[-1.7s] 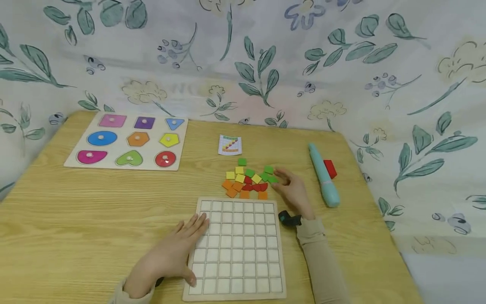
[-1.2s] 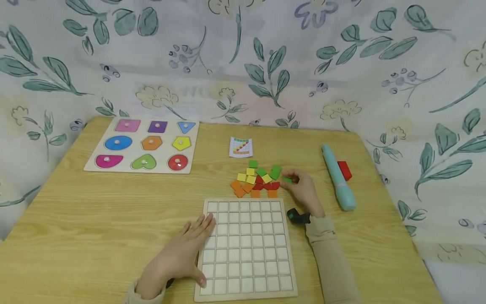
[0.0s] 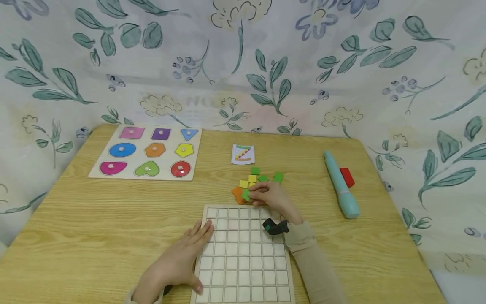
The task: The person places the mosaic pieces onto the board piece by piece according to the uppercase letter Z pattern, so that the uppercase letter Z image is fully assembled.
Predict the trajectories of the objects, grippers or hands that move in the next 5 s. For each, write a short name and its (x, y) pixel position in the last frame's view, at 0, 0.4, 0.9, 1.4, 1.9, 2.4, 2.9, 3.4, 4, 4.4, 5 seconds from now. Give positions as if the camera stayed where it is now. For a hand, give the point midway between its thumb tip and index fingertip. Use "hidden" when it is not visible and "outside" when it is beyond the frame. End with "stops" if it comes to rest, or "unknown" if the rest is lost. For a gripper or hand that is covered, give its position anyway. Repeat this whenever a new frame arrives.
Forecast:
green square tile: (247, 195) (224, 211) stops
green square tile: (278, 180) (278, 180) (278, 180) (276, 183) (276, 179) (273, 185) (265, 186) (236, 210) (233, 214) stops
green square tile: (279, 176) (279, 176) (279, 176) (281, 177) (283, 179) (286, 180) (270, 174) (270, 174) (270, 174) (269, 173) (271, 183)
right hand: (245, 192) (221, 208) (221, 203) (273, 171) (268, 178) (271, 180) (262, 185) (232, 209) (236, 195) (266, 171) (261, 181)

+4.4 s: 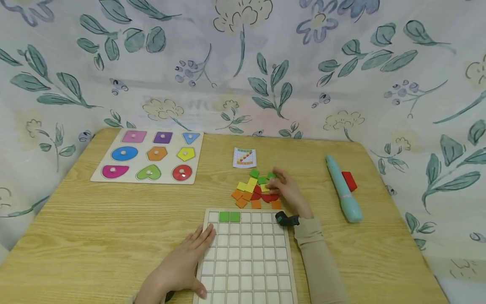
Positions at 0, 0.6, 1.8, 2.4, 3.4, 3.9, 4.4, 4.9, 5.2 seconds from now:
green square tile: (271, 176) (272, 186) (258, 203) (248, 215) stops
green square tile: (262, 180) (262, 180) (262, 180) (262, 180) (260, 182) (254, 188) (261, 191) (258, 212) (256, 217)
right hand: (268, 174) (262, 184) (255, 200) (243, 212) (254, 183) (250, 188) (258, 191) (255, 210) (252, 214)

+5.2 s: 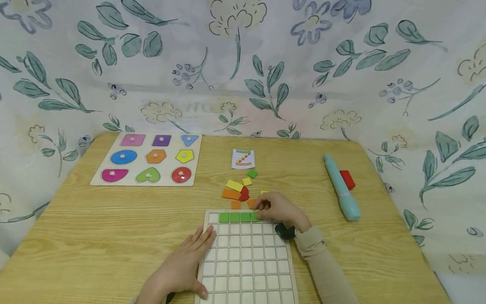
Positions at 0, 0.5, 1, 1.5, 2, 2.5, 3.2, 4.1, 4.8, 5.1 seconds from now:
green square tile: (252, 173) (252, 173) (252, 174) (256, 181) (261, 186) (268, 196) (266, 218) stops
right hand: (251, 215) (252, 201) (251, 174) (250, 178) (257, 186) (265, 194) (261, 213) (257, 195) (260, 195) (259, 200)

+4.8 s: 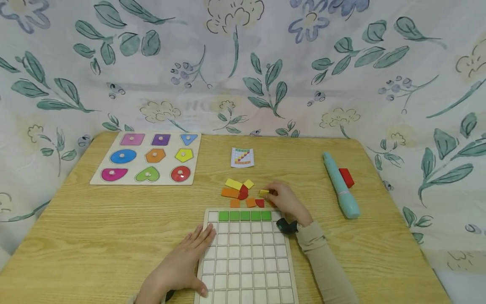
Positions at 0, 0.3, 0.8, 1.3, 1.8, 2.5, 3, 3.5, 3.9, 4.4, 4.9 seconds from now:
yellow square tile: (264, 192) (262, 199) (254, 222) stops
yellow square tile: (248, 183) (248, 183) (248, 183) (248, 183) (249, 184) (262, 187) (273, 187) (269, 189) (249, 216) (243, 233) (242, 236)
right hand: (259, 194) (258, 198) (251, 218) (248, 211) (248, 187) (255, 187) (267, 185) (263, 188) (246, 213) (239, 230) (231, 221)

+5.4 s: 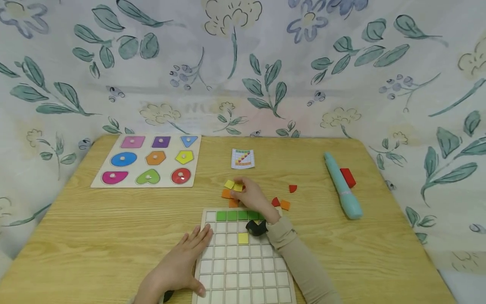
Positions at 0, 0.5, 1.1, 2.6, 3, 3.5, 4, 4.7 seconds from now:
yellow square tile: (238, 187) (244, 193) (247, 194) (231, 247) stops
right hand: (227, 186) (240, 187) (242, 194) (225, 243) (226, 245) (224, 245) (229, 246) (220, 181)

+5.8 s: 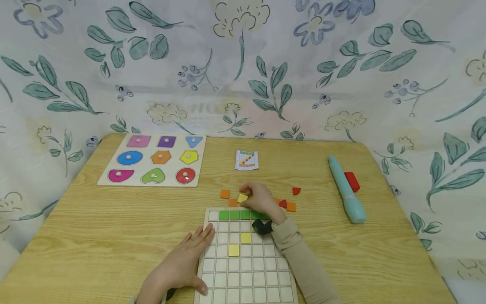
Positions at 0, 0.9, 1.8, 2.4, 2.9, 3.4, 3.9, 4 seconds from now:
yellow square tile: (242, 198) (233, 227) (221, 265) stops
right hand: (235, 198) (228, 225) (216, 261) (212, 206) stops

